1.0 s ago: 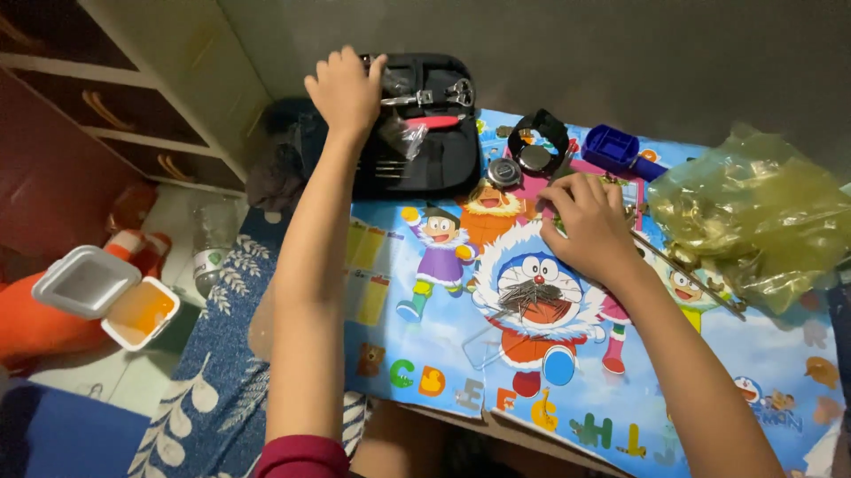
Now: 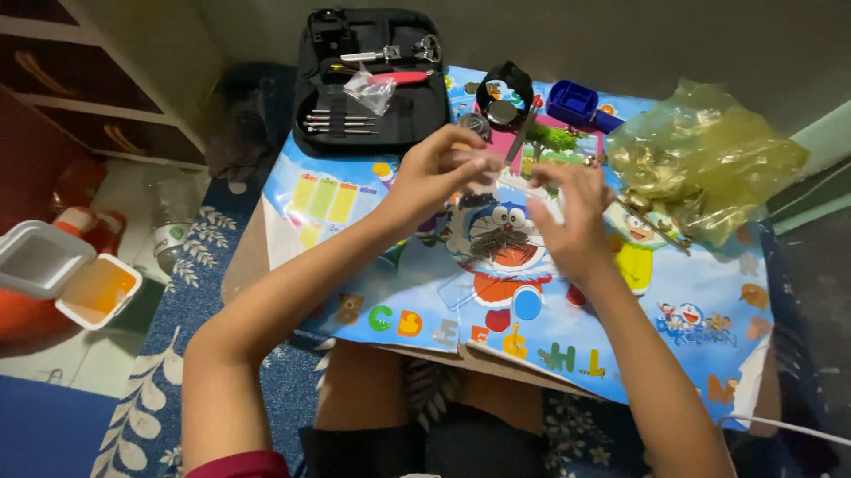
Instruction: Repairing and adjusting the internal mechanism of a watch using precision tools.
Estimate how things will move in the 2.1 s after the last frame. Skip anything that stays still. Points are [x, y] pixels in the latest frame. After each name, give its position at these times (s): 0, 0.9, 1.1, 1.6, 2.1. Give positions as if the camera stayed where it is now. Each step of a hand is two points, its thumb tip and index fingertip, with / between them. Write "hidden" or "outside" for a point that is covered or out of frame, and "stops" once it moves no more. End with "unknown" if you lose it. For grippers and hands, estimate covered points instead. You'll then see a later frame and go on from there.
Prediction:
small clear zip bag of dark watch parts: [516, 189] [506, 188] [503, 191] [468, 220] [483, 237]
left hand: [488, 160]/[487, 140] [480, 171]/[483, 156] [474, 177]/[473, 162] [479, 204]/[470, 179] [487, 221]/[486, 203]
right hand: [530, 197]/[529, 167] [524, 210]/[513, 215] [529, 204]/[517, 209] [506, 214]/[500, 196] [498, 220]/[493, 214]

